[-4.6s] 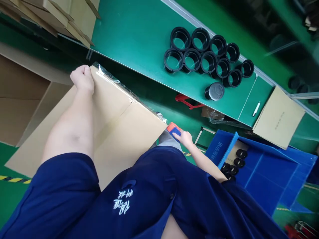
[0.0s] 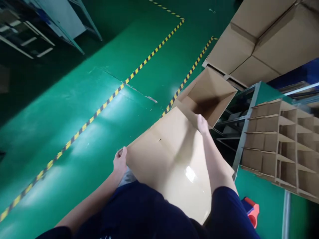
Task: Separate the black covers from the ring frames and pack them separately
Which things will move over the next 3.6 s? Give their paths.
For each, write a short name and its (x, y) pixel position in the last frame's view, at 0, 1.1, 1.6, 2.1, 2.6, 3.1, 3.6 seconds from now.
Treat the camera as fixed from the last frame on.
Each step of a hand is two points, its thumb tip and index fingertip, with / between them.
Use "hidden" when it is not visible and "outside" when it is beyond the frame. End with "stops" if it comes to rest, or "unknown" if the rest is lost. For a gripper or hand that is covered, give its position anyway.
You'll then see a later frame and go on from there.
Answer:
large taped cardboard box: (174, 163) (158, 145) (165, 149) (176, 159) (198, 191) (215, 192) (210, 194)
left hand: (126, 147)/(126, 150) (124, 147)/(121, 152) (127, 148)/(128, 144) (153, 138)/(154, 133) (230, 169)/(232, 160) (233, 174)/(230, 169) (230, 164)/(229, 164)
right hand: (201, 112)/(195, 114) (169, 108)/(171, 109) (133, 135)/(137, 137) (152, 151)/(151, 152) (191, 234)/(188, 227) (199, 226)/(192, 211) (223, 206)/(212, 189)

